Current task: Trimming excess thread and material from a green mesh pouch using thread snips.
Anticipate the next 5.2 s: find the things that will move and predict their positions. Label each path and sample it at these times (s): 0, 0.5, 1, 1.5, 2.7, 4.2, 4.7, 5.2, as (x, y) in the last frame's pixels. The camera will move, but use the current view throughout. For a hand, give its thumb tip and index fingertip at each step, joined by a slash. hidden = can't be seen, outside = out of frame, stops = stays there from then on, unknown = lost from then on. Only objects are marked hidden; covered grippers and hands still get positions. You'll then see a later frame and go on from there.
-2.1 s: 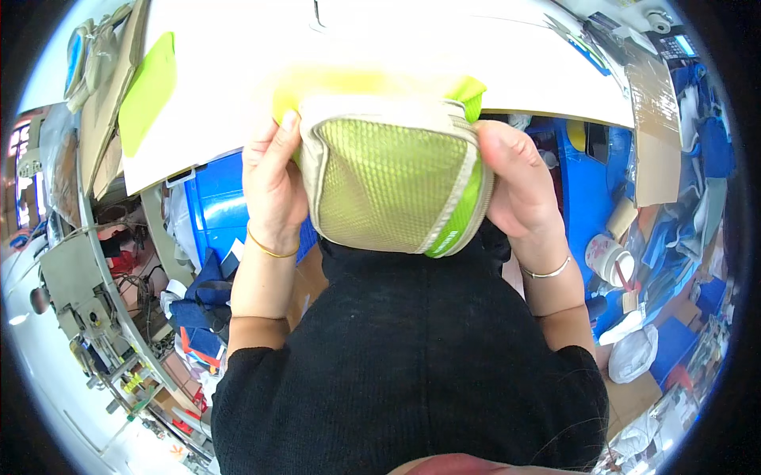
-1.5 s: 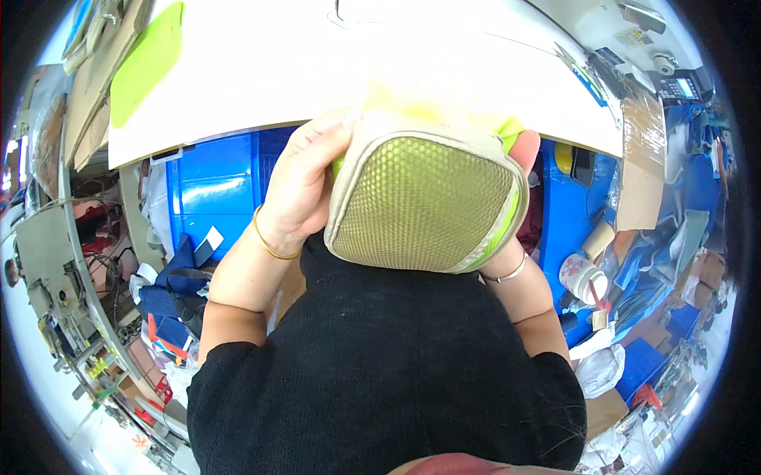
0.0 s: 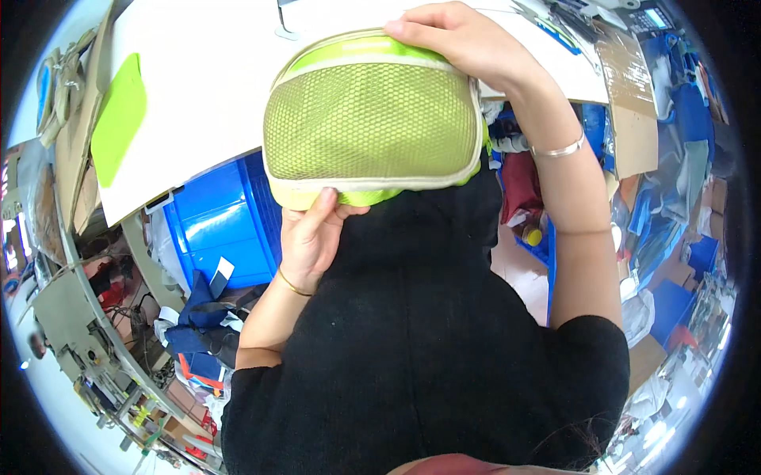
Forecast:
green mesh zip pouch: (373, 119) (383, 111) (391, 121) (384, 149) (324, 88) (321, 94) (326, 96) (332, 111)
left hand: (325, 191)/(328, 163) (336, 168)/(374, 154) (330, 165)/(350, 145) (307, 156)/(334, 138) (236, 71)/(235, 64) (243, 182)/(279, 160) (250, 168)/(269, 151) (259, 169)/(256, 143)
right hand: (387, 28)/(380, 33) (340, 176)/(313, 136) (413, 43)/(417, 30) (430, 165)/(414, 128) (383, 81)/(376, 32) unknown

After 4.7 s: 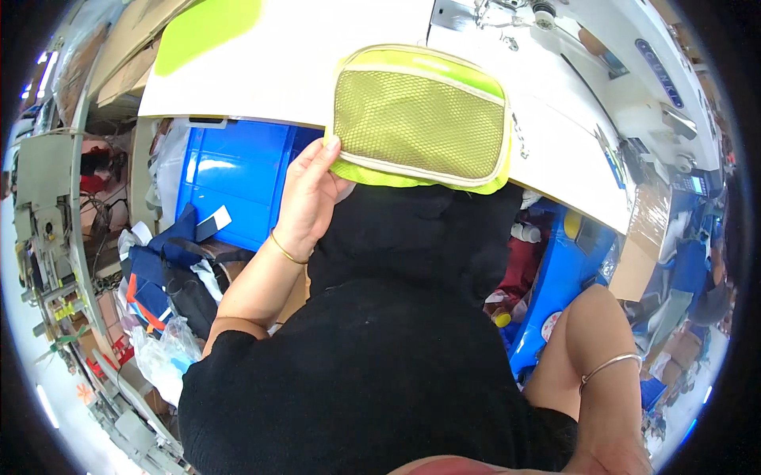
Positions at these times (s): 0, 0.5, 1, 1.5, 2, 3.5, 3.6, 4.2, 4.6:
green mesh zip pouch: (420, 119) (417, 135) (396, 155) (444, 187) (517, 205) (444, 226) (443, 224) (442, 217) (441, 216)
thread snips with blue and green handles: (609, 164) (609, 164) (605, 151) (530, 184) (587, 256) (489, 202) (487, 200) stops
left hand: (321, 143)/(343, 137) (329, 148)/(336, 124) (343, 147)/(347, 115) (415, 180)/(425, 136) (418, 130)/(426, 129) (431, 159)/(451, 162) (431, 162)/(452, 164) (428, 159)/(446, 161) (425, 153)/(445, 156)

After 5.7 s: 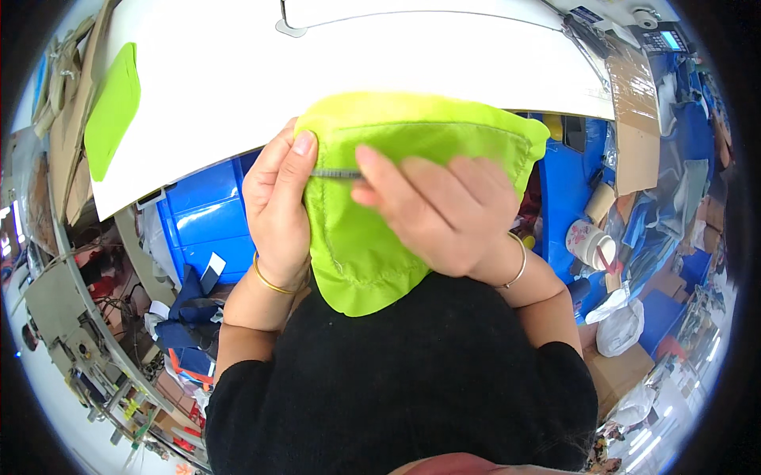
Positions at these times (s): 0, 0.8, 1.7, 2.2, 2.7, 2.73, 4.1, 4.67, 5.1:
green mesh zip pouch: (398, 190) (396, 192) (401, 180) (399, 174) (377, 180) (377, 180) (385, 194) stops
thread snips with blue and green handles: (354, 176) (393, 170) (378, 176) (367, 178) (396, 145) (395, 145) (401, 142) (394, 147) (393, 140)
left hand: (302, 142)/(332, 119) (295, 154)/(326, 124) (276, 128)/(311, 119) (281, 125)/(312, 114) (287, 141)/(319, 116) (288, 142)/(319, 117) (303, 148)/(333, 120) (295, 153)/(328, 124) (295, 144)/(324, 111)
right hand: (376, 186)/(369, 156) (403, 186)/(400, 150) (393, 188)/(391, 156) (382, 194)/(379, 157) (399, 162)/(398, 117) (399, 162)/(398, 118) (402, 158)/(403, 117) (401, 166)/(400, 125) (394, 156)/(398, 120)

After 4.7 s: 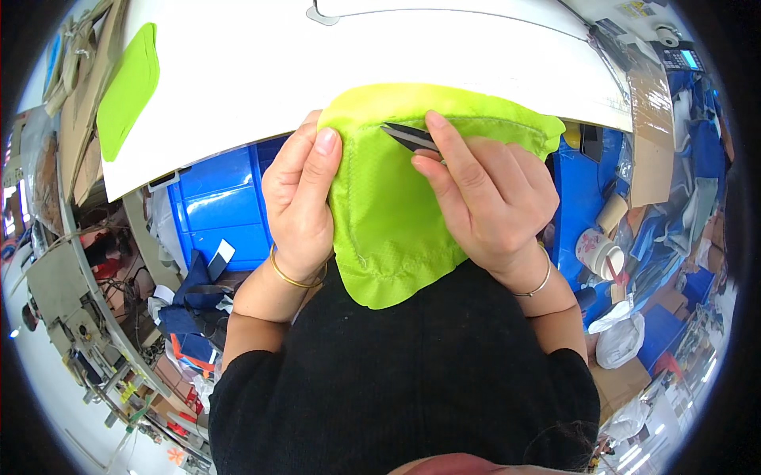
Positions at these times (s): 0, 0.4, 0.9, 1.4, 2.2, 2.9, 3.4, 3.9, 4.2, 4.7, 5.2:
thread snips with blue and green handles: (426, 142) (425, 135) (424, 130) (462, 135) (498, 114) (488, 112) (455, 140) (450, 136) (446, 138) (425, 132) (449, 133)
left hand: (325, 141)/(360, 114) (326, 131)/(356, 101) (329, 136)/(363, 108) (361, 131)/(382, 114) (385, 139)/(371, 100) (368, 126)/(376, 122) (369, 126)/(387, 113) (360, 124)/(380, 112) (363, 126)/(382, 114) stops
right hand: (430, 162)/(434, 120) (424, 152)/(433, 116) (427, 151)/(434, 108) (437, 148)/(449, 108) (449, 134)/(457, 136) (453, 128)/(468, 95) (454, 162)/(457, 108) (450, 160)/(451, 106) (447, 158)/(450, 110) (438, 148)/(436, 114) (449, 153)/(447, 109)

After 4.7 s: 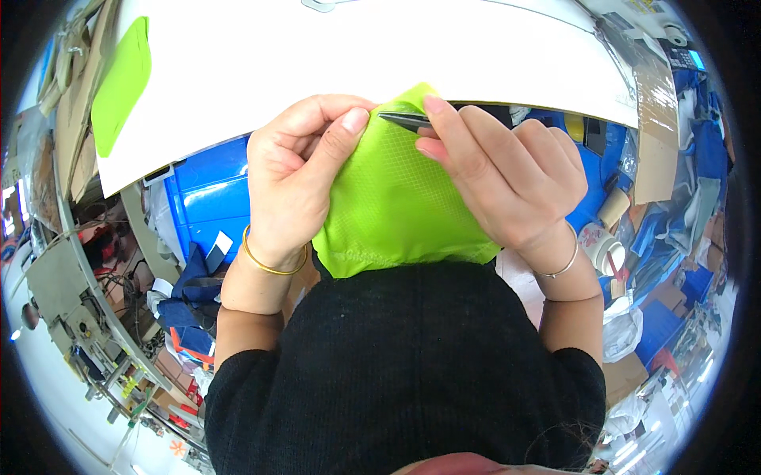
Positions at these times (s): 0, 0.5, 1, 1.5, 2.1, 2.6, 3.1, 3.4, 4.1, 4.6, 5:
green mesh zip pouch: (404, 190) (408, 190) (407, 190) (407, 191) (421, 196) (440, 217) (411, 231) (439, 223) (458, 199) (456, 198) (464, 228)
thread snips with blue and green handles: (426, 123) (452, 125) (452, 126) (436, 125) (473, 110) (513, 134) (497, 161) (522, 135) (520, 129) (513, 135) (578, 161)
left hand: (358, 117)/(377, 106) (362, 120)/(380, 106) (362, 123)/(377, 111) (361, 122)/(375, 110) (375, 124)/(389, 98) (407, 186)/(420, 134) (400, 180)/(404, 159) (403, 174)/(442, 157) (391, 194)/(415, 168) (387, 176)/(438, 132) (392, 188)/(427, 140)
right hand: (439, 140)/(437, 105) (451, 146)/(449, 100) (455, 154)/(452, 109) (440, 143)/(439, 103) (433, 143)/(442, 115) (448, 144)/(461, 146) (429, 178)/(429, 155) (470, 152)/(441, 137) (474, 142)/(452, 156) (468, 154)/(437, 151) (496, 163)/(464, 168)

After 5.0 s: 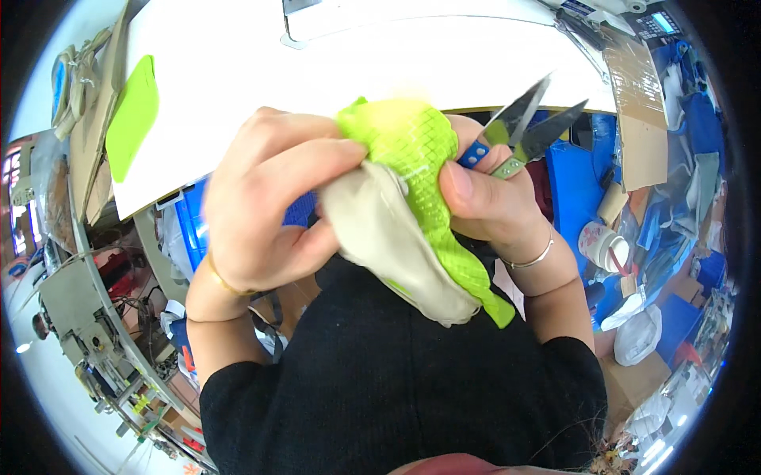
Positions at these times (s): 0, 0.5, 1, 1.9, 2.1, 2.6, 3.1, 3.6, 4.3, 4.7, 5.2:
green mesh zip pouch: (407, 214) (316, 66) (314, 68) (308, 76) (308, 74) (308, 75) (310, 85) (327, 144) (380, 187) (392, 193) (393, 193)
thread snips with blue and green handles: (509, 138) (410, 131) (405, 133) (395, 105) (389, 104) (384, 102) (405, 120) (426, 133) (452, 156) (447, 193) (445, 208)
left hand: (350, 189)/(357, 141) (367, 139)/(369, 93) (338, 123)/(350, 103) (341, 125)/(350, 105) (343, 125)/(350, 104) (344, 126)/(352, 106) (346, 145)/(352, 124) (364, 190)/(386, 153) (372, 207)/(389, 197) (379, 217)/(396, 207) (384, 222)/(400, 211)
right hand: (425, 152)/(402, 163) (375, 130)/(365, 134) (377, 131)/(376, 139) (400, 124)/(406, 94) (399, 122)/(406, 96) (392, 118)/(401, 96) (374, 128)/(378, 134) (393, 144)/(388, 149) (419, 165)/(423, 178) (442, 212)/(456, 180) (459, 222)/(463, 190)

